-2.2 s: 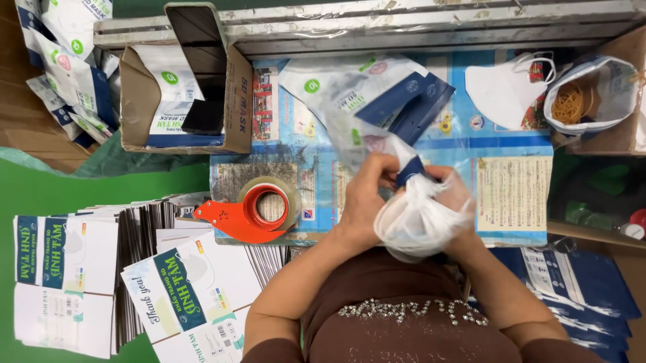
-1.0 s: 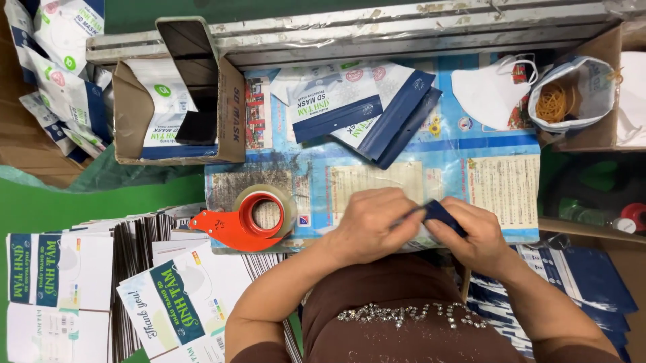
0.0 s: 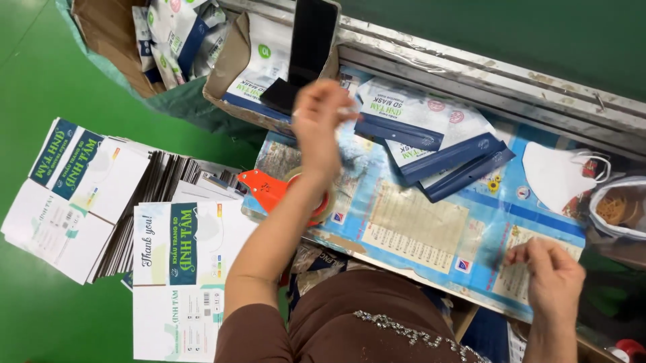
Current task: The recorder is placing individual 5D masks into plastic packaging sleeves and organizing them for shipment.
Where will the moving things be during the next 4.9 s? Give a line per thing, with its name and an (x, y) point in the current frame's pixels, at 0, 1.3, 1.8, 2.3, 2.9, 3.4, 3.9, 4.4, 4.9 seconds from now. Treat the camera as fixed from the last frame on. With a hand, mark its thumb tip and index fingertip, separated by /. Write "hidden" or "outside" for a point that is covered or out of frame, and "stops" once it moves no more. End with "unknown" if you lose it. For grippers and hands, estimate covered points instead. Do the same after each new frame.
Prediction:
stack of white masks: hidden hidden hidden hidden outside outside outside outside (477, 205)
white and navy mask pouch: (402, 116) (404, 124) (437, 135) (439, 145) stops
left hand: (338, 91)/(335, 85) (384, 150)/(402, 126) (436, 166)/(449, 151) (458, 199)/(462, 173) (454, 194)/(454, 172) (453, 194)/(453, 172) (454, 193)/(453, 171) (454, 193)/(452, 171) (455, 221)/(451, 192)

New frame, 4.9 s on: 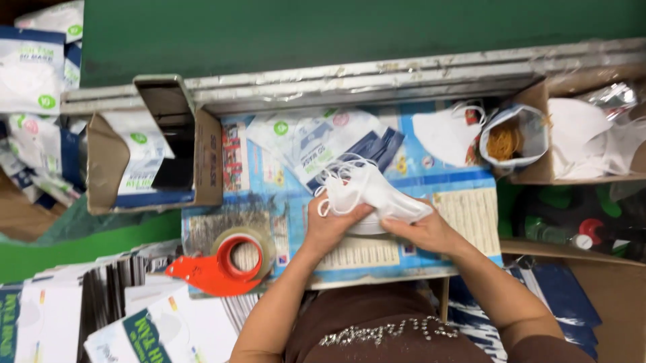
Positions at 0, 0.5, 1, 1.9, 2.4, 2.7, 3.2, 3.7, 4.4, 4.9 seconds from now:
stack of white masks: (371, 197) (464, 236) (389, 259) (417, 180) (411, 183) (408, 183) (402, 198) (412, 250) hidden hidden
white and navy mask pouch: (328, 149) (328, 149) (328, 149) (324, 146) (321, 140) (324, 147) (333, 157) (363, 219) (423, 264) (428, 264)
left hand: (369, 214)/(356, 187) (350, 250)/(340, 207) (379, 272)/(385, 243) (339, 174)/(340, 169) (339, 162)/(341, 152) (337, 166)/(338, 159) (361, 193)/(357, 190) (399, 257)/(396, 242) (412, 277)/(411, 260) (417, 276)/(407, 272)
right hand: (391, 224)/(385, 200) (410, 261)/(399, 220) (388, 257)/(382, 218) (395, 189)/(389, 179) (388, 193)/(384, 179) (385, 194)/(384, 176) (379, 207)/(380, 190) (392, 245)/(385, 221) (417, 261)/(427, 235) (431, 275)/(422, 253)

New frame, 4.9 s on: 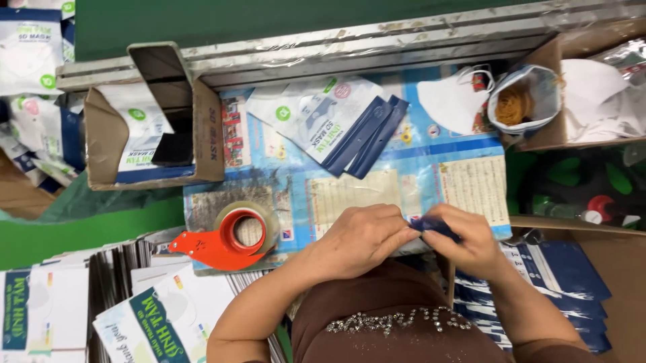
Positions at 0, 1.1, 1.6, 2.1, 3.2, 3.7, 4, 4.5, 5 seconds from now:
white and navy mask pouch: (426, 228) (112, 28) hidden hidden hidden hidden hidden hidden hidden
stack of white masks: hidden outside outside (366, 170) (387, 237) (429, 146) (419, 145) (414, 164) (421, 214)
white and navy mask pouch: (331, 123) (331, 123) (331, 123) (331, 123) (331, 123) (330, 115) (327, 111) (346, 131) (373, 194)
left hand: (414, 239)/(405, 235) (181, 139)/(190, 139) (295, 187)/(292, 182) (362, 191)/(347, 171) (383, 243)/(388, 224) (344, 148)/(344, 140) (339, 140)/(340, 135) (356, 156)/(352, 155) (399, 223)/(393, 206)
right hand: (431, 240)/(421, 219) (428, 27)/outside outside (392, 201)/(383, 160) (389, 233)/(381, 194) (403, 158)/(398, 145) (395, 164)/(394, 147) (382, 178)/(381, 162) (402, 217)/(402, 191)

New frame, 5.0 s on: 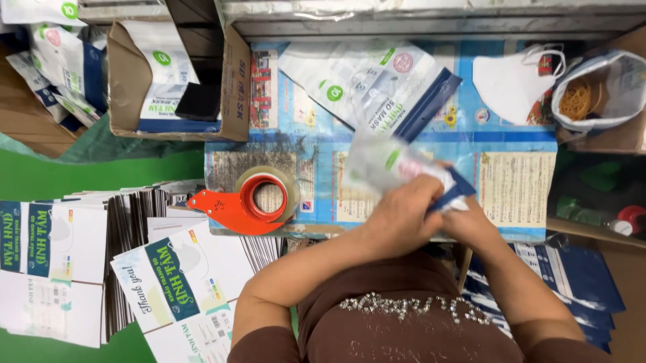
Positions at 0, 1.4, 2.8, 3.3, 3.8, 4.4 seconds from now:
white and navy mask pouch: (404, 173) (448, 219) hidden hidden hidden outside
left hand: (436, 208)/(433, 189) (449, 200)/(438, 190) (431, 182)/(429, 177) (427, 178)/(426, 175) (421, 185)/(420, 180) (423, 181)/(421, 180)
right hand: (430, 201)/(434, 174) (479, 211)/(482, 199) unknown

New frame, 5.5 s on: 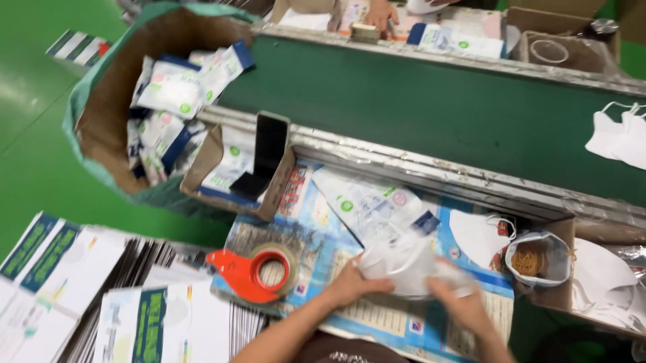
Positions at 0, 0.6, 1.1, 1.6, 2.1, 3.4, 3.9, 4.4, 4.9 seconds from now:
stack of white masks: (409, 267) (421, 289) (461, 297) (412, 278) (390, 296) (394, 331) (459, 275) (446, 272) (439, 273)
white and navy mask pouch: (382, 210) (382, 210) (382, 210) (382, 210) (382, 210) (382, 210) (393, 220) (384, 221) (379, 218)
left hand: (390, 287)/(392, 259) (402, 334)/(393, 271) (402, 337)/(419, 289) (400, 303)/(403, 282) (381, 301)/(383, 273) (385, 322)/(404, 303) (401, 254)/(405, 251) (399, 247)/(401, 245) (381, 257)/(393, 248)
right hand: (433, 283)/(434, 260) (436, 316)/(433, 297) (470, 317)/(464, 294) (419, 307)/(422, 279) (391, 312)/(408, 274) (396, 321)/(405, 287) (434, 277)/(435, 268) (423, 279)/(425, 272) (416, 283)/(422, 275)

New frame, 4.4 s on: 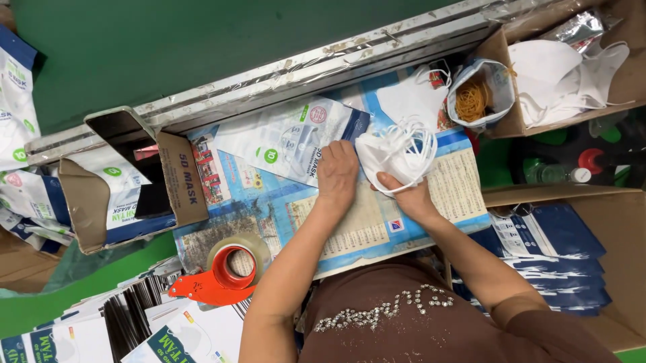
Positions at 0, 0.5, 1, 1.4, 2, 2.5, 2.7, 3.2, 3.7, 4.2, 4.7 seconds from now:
stack of white masks: (396, 156) (388, 161) (372, 164) (363, 186) (386, 233) hidden hidden hidden hidden hidden hidden
white and navy mask pouch: (311, 141) (302, 146) (305, 151) (317, 157) (344, 210) (390, 225) (384, 221) (380, 226) (374, 222) (312, 177) outside
left hand: (343, 156)/(342, 153) (329, 183)/(334, 166) (338, 179)/(338, 170) (317, 167)/(314, 172) (379, 241)/(372, 231) (400, 231)/(390, 191) (388, 218)/(385, 205) (387, 222)/(383, 215) (365, 205)/(356, 203) (245, 159)/(248, 171) (241, 216)/(238, 211)
right hand: (381, 174)/(380, 164) (377, 180)/(380, 166) (367, 185)/(364, 172) (358, 209)/(364, 182) (360, 227)/(360, 205) (399, 238)/(397, 230) (408, 214)/(402, 193) (389, 228)/(389, 218) (407, 229)/(409, 224) (391, 127)/(388, 136) outside

